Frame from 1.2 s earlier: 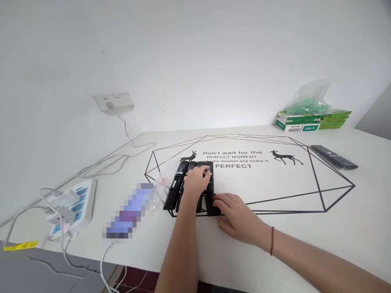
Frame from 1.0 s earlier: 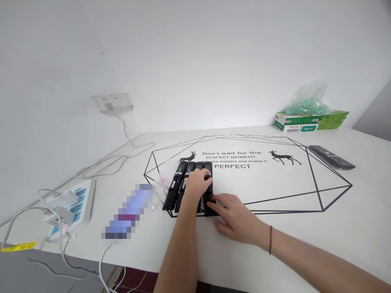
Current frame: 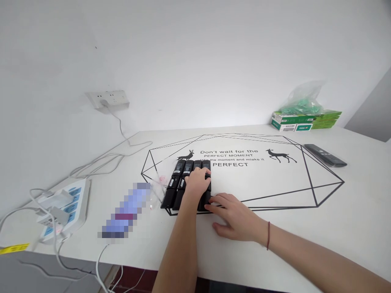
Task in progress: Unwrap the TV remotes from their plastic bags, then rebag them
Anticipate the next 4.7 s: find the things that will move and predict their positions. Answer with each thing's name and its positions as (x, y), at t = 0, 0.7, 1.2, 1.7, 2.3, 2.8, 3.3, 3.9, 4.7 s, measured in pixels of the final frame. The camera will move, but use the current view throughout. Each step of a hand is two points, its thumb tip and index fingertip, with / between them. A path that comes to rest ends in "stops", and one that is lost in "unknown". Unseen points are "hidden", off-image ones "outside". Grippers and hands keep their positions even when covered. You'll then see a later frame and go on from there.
black TV remote: (325, 155) (325, 153) (324, 150) (254, 159) (248, 157) (255, 157) (261, 157) (261, 157) (250, 185)
clear plastic bag: (325, 155) (325, 153) (324, 150) (250, 161) (245, 163) (251, 164) (253, 163) (250, 162) (143, 126)
left hand: (208, 178)/(210, 175) (230, 174)/(230, 170) (260, 186)/(261, 182) (233, 161)/(240, 160) (233, 158)/(236, 156) (240, 158)/(244, 156) (240, 160)/(250, 163) (239, 161)/(246, 165) (152, 133)/(155, 133)
right hand: (216, 225)/(205, 210) (330, 160)/(348, 158) (325, 155)/(330, 155) (247, 182)/(249, 168) (248, 184)/(244, 188) (249, 184)/(243, 186) (251, 182)/(245, 184) (251, 183)/(245, 185) (246, 200)/(248, 210)

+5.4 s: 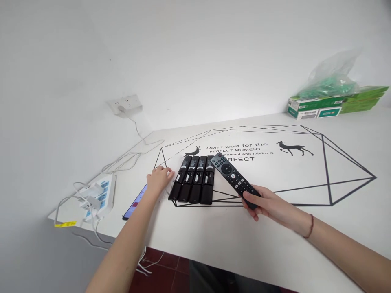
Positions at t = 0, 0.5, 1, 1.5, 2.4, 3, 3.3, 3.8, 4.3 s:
black TV remote: (236, 181) (233, 156) (235, 159) (239, 161) (227, 166) (225, 167) (222, 166) (220, 166) (221, 170)
black battery cover: hidden hidden (235, 174) (238, 176) (249, 173) (249, 179) (249, 180) (252, 181) (250, 184)
left hand: (173, 172)/(171, 172) (244, 158)/(242, 154) (239, 160)/(249, 161) (240, 162)/(243, 155) (225, 162)/(227, 156) (228, 172)/(229, 166) (225, 171)/(226, 167) (224, 169)/(223, 168) (220, 162)/(218, 161)
right hand: (244, 194)/(247, 203) (238, 171)/(237, 170) (240, 168)/(238, 177) (241, 172)/(235, 173) (246, 171)/(248, 171) (246, 182)/(243, 178) (247, 183)/(244, 182) (247, 188)/(249, 183) (256, 194)/(250, 188)

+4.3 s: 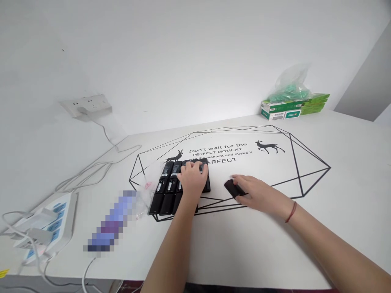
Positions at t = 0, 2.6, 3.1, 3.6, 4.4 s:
black battery cover: (234, 189) (199, 202) (199, 202) (199, 204) (215, 212)
left hand: (203, 167)/(201, 166) (244, 192)/(250, 191) (218, 172)/(222, 173) (201, 165)/(205, 166) (213, 180)/(214, 170)

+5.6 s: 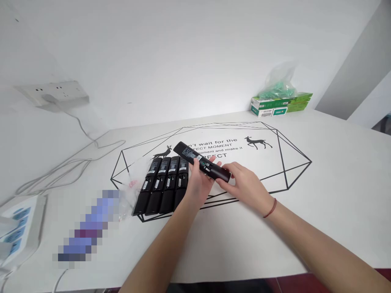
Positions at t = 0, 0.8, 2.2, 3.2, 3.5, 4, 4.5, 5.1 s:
black TV remote: (202, 162) (202, 162) (224, 168) (229, 168) (221, 170) (213, 177) (208, 181) (211, 175)
clear plastic bag: (129, 187) (129, 187) (129, 187) (176, 150) (185, 154) (162, 154) (163, 153) (187, 153)
left hand: (198, 156)/(201, 154) (200, 158)/(216, 162) (171, 168)/(170, 161) (173, 152)/(166, 148) (188, 153)/(186, 151) (169, 156)/(165, 151) (166, 156)/(159, 152) (194, 155)/(193, 151)
right hand: (220, 179)/(222, 174) (215, 186)/(212, 170) (221, 185)/(219, 176) (226, 184)/(223, 178) (218, 176)/(222, 182) (215, 184)/(218, 187) (214, 194)/(216, 194) (221, 169)/(215, 180)

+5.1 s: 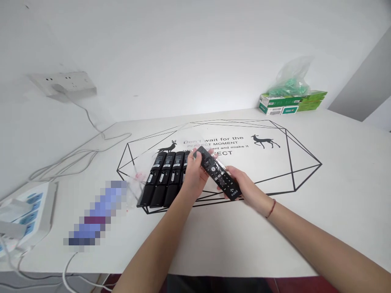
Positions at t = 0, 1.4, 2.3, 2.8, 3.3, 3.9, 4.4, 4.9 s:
black TV remote: (218, 173) (211, 151) (200, 152) (193, 151) (199, 166) (205, 168) (213, 160) (224, 157)
clear plastic bag: (192, 148) (214, 154) (206, 155) (200, 154) (202, 169) (205, 169) (214, 162) (224, 159)
left hand: (200, 151)/(199, 147) (224, 164)/(225, 159) (217, 160)/(214, 158) (216, 160)/(212, 156) (199, 154)/(210, 156) (204, 157)/(209, 155) (217, 159)/(217, 155) (237, 188)/(225, 169)
right hand: (227, 167)/(220, 177) (227, 170)/(227, 162) (235, 166)/(232, 158) (225, 169)/(224, 161) (222, 188)/(214, 185) (219, 194)/(212, 195) (221, 180)/(229, 183) (224, 173)/(240, 180)

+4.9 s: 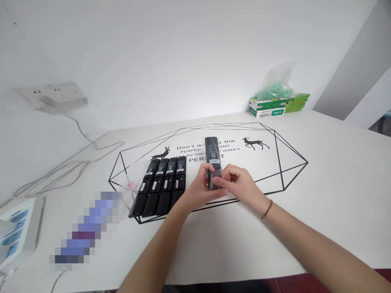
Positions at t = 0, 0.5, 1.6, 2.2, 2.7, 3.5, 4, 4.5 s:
black TV remote: (213, 162) (213, 165) (218, 161) (209, 159) (215, 160) (239, 145) (284, 144) (281, 142)
clear plastic bag: (213, 164) (213, 165) (218, 163) (209, 159) (215, 160) (239, 145) (284, 144) (281, 142)
left hand: (226, 192)/(215, 173) (215, 173)/(212, 178) (222, 180)/(207, 156) (211, 167)/(207, 155) (209, 165)/(208, 156) (215, 169)/(211, 162) (219, 175)/(222, 176) (215, 173)/(217, 174)
right hand: (213, 178)/(229, 184) (220, 171)/(225, 179) (219, 173)/(230, 176) (216, 174)/(214, 174) (216, 175)/(217, 174) (246, 151)/(240, 149) (296, 144)/(289, 142) (284, 146)/(285, 142)

